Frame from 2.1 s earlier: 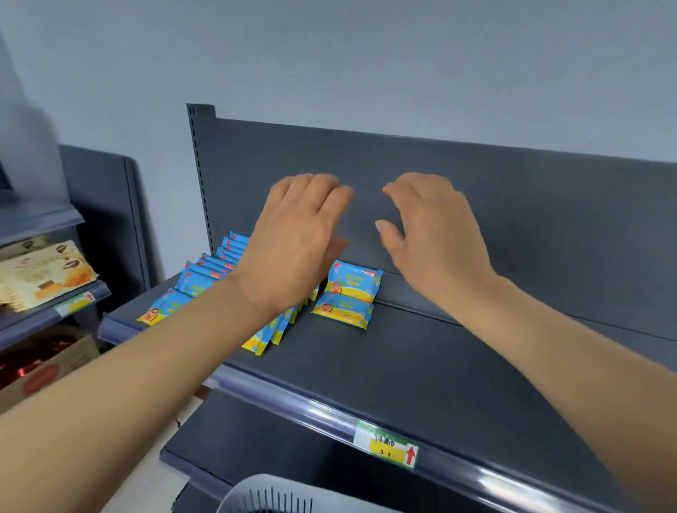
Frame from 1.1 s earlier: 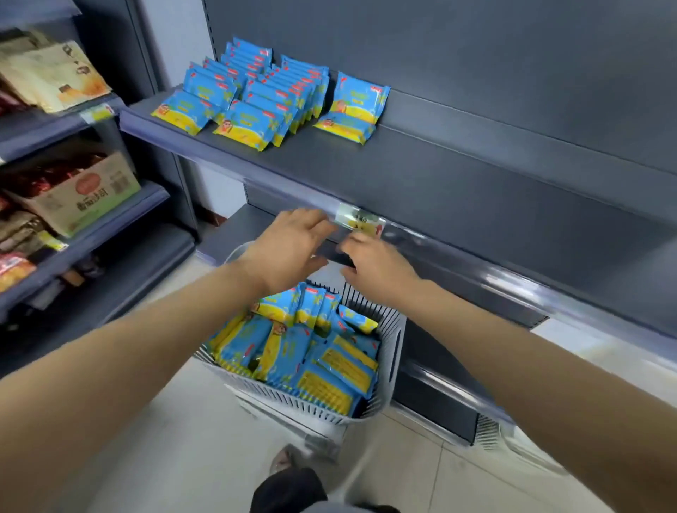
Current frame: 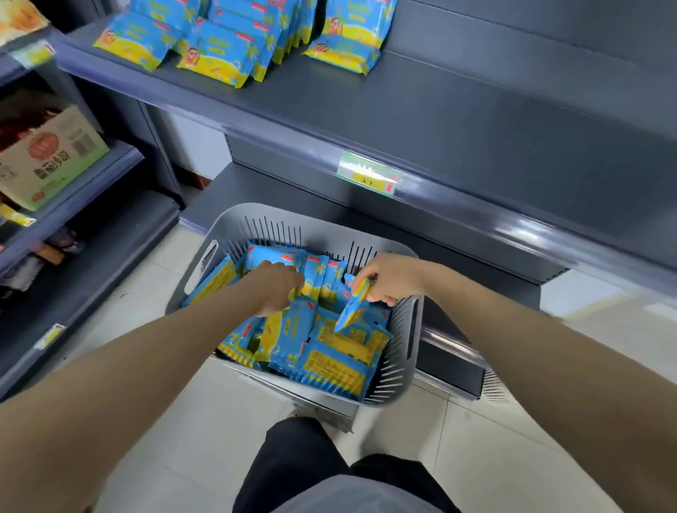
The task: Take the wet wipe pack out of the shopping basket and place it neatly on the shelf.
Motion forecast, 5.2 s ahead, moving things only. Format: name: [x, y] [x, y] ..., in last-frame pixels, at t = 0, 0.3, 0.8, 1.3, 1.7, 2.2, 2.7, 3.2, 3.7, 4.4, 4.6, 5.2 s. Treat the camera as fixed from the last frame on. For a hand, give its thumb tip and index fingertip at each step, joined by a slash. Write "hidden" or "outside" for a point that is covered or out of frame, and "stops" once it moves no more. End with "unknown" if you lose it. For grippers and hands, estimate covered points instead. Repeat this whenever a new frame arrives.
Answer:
blue and yellow wet wipe pack: [352, 306] [368, 309] [383, 286] [385, 189] [395, 91] [399, 35] [353, 41] [347, 27] [353, 23] [353, 23] [353, 23] hidden
blue and yellow wet wipe pack: [287, 333] [286, 337] [280, 339] [287, 255] [296, 154] [324, 52] [316, 56] [323, 58] [334, 55] [326, 52] stops
left hand: [295, 298]/[304, 281] [295, 317]/[322, 298] [282, 324]/[311, 310] [287, 240]/[299, 225] [294, 147]/[303, 131] [314, 48]/[315, 31] [307, 51]/[309, 35] [310, 46]/[316, 31] [324, 31]/[330, 7] outside outside unknown
right hand: [373, 298]/[353, 292] [387, 301]/[363, 301] [392, 280]/[384, 252] [398, 162]/[400, 140] [398, 103]/[410, 56] [378, 2]/outside [350, 44]/[348, 22] [339, 23]/[340, 14] outside outside outside unknown

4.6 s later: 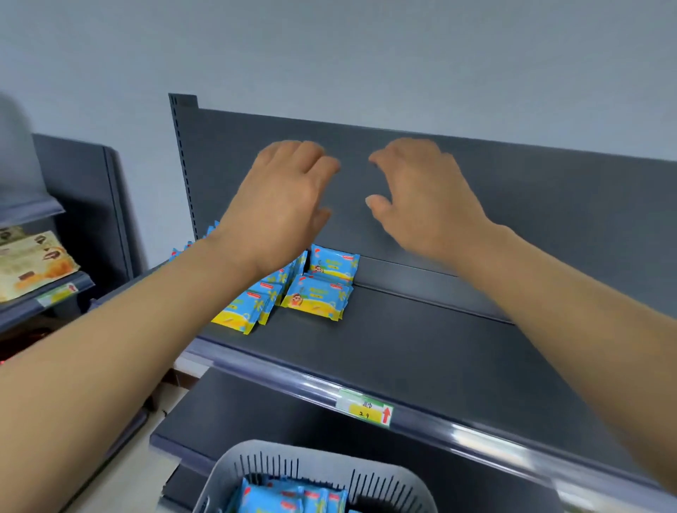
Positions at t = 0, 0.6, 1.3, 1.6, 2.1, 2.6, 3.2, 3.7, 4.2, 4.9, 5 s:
blue and yellow wet wipe pack: [270, 501] [270, 501] [270, 501] [270, 501] outside [322, 511] [338, 495] [333, 441] [344, 321] [312, 291] [314, 289]
blue and yellow wet wipe pack: outside outside outside outside outside outside outside outside [293, 390] [300, 319] [306, 314]
left hand: [317, 212]/[322, 170] [419, 256]/[421, 184] outside/[248, 512] outside/[206, 512] outside outside outside outside [276, 386]/[269, 367] [286, 317]/[281, 303] [293, 313]/[289, 298]
right hand: [370, 191]/[375, 162] [485, 230]/[483, 175] outside/[322, 500] outside/[281, 502] outside [338, 503]/[336, 499] [356, 483]/[347, 476] [355, 433]/[345, 424] [357, 313]/[354, 301] [322, 288]/[324, 275] [323, 288]/[325, 275]

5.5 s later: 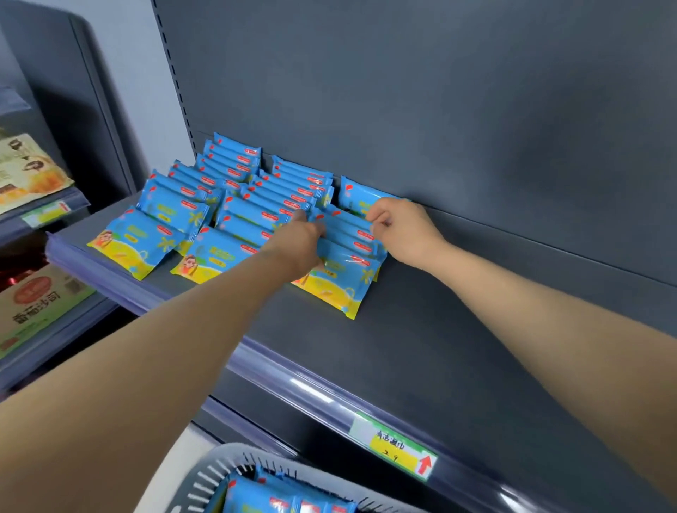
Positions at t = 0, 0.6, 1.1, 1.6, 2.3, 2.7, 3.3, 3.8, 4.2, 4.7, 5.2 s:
blue and yellow wet wipe pack: [336, 278] [317, 289] stops
blue and yellow wet wipe pack: outside outside outside outside outside outside outside outside outside [418, 444] [352, 312]
blue and yellow wet wipe pack: outside outside outside outside outside outside outside outside outside outside [281, 426]
left hand: [321, 263]/[321, 232] [308, 221]/[312, 178] unknown
right hand: [381, 223]/[368, 220] [382, 192]/[384, 158] unknown

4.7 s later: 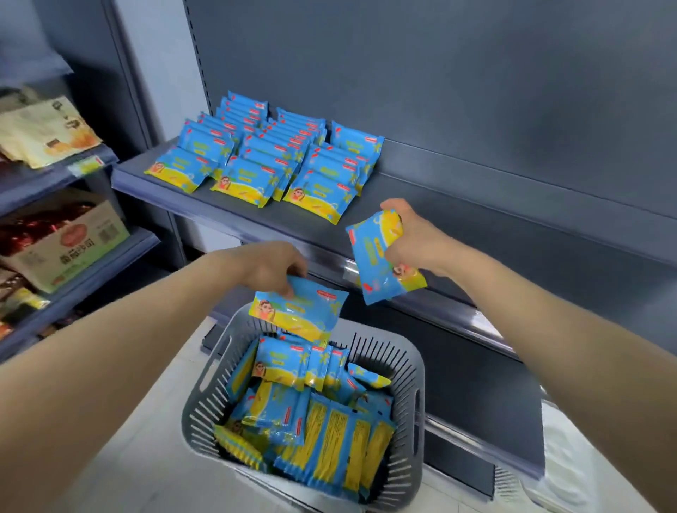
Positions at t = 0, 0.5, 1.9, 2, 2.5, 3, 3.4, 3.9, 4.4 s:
blue and yellow wet wipe pack: [382, 257] [342, 195] [328, 185] [328, 185] [328, 185] [328, 185] [328, 185] [328, 185] hidden
blue and yellow wet wipe pack: [298, 308] [302, 249] [303, 198] [316, 200] [309, 202] stops
left hand: [292, 295]/[297, 285] [289, 236]/[292, 225] [304, 186]/[307, 176] [313, 187]/[317, 173] [313, 184]/[324, 155] [342, 77]/[355, 18] [391, 195]/[403, 136] [275, 357]/[279, 328] [268, 359]/[281, 334]
right hand: [389, 254]/[381, 207] [355, 195]/[355, 172] [362, 208]/[360, 205] [366, 204]/[363, 201] [363, 181]/[365, 172] [410, 57]/[427, 15] [447, 160]/[446, 122] [333, 347]/[333, 336] [319, 364]/[321, 342]

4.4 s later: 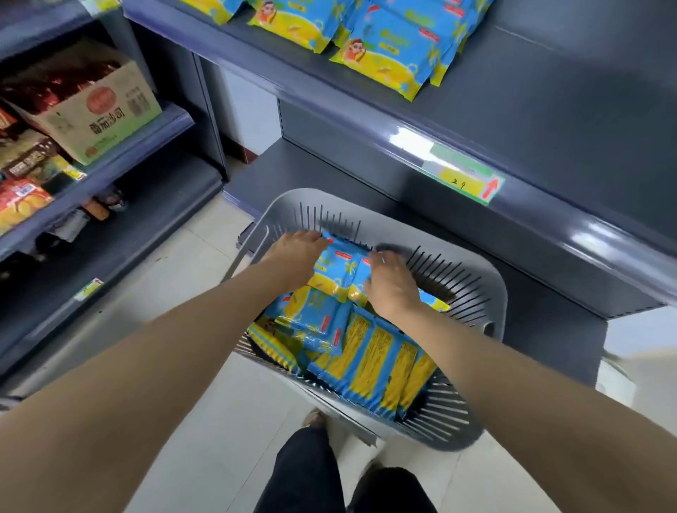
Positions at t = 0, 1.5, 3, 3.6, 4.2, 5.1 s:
blue and yellow wet wipe pack: [331, 269] [550, 63] [521, 50] stops
blue and yellow wet wipe pack: [361, 280] [594, 5] [550, 3] stops
blue and yellow wet wipe pack: [432, 301] [432, 301] [432, 301] [432, 301] [432, 301] [415, 292]
left hand: [309, 261]/[327, 236] [537, 32]/[557, 17] outside outside [349, 263]/[363, 235] [355, 263]/[334, 237]
right hand: [368, 276]/[372, 251] [633, 3]/outside outside outside [429, 261]/[426, 236] [443, 301]/[436, 303]

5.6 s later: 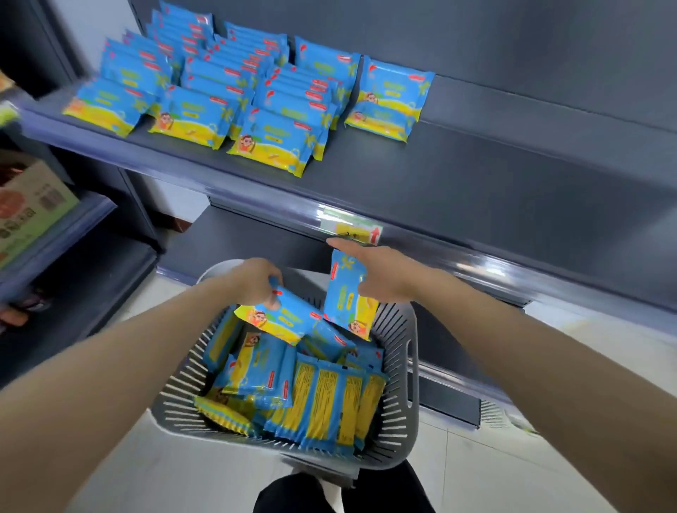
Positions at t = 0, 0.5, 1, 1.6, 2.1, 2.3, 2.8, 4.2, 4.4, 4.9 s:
blue and yellow wet wipe pack: [279, 314] [327, 201] [366, 146] [380, 127] [379, 141] stops
blue and yellow wet wipe pack: [350, 295] [397, 120] [385, 121] [383, 109] stops
blue and yellow wet wipe pack: [350, 408] [350, 408] [350, 408] [350, 408] [350, 408] [350, 408] [350, 408] [350, 408] [329, 406] [349, 376]
left hand: [277, 304]/[278, 285] [314, 182]/[321, 163] [354, 131]/[353, 114] [367, 119]/[363, 96] [377, 104]/[372, 69] [378, 76]/[368, 35] outside [252, 376]/[268, 326] [254, 377]/[275, 325] [254, 368]/[257, 328]
right hand: [368, 281]/[328, 239] [418, 123]/[425, 93] [405, 122]/[417, 103] [425, 93]/[416, 89] [429, 82]/[424, 68] [426, 49]/[427, 23] outside [320, 397]/[320, 356] [327, 395]/[321, 350] [360, 359]/[353, 348]

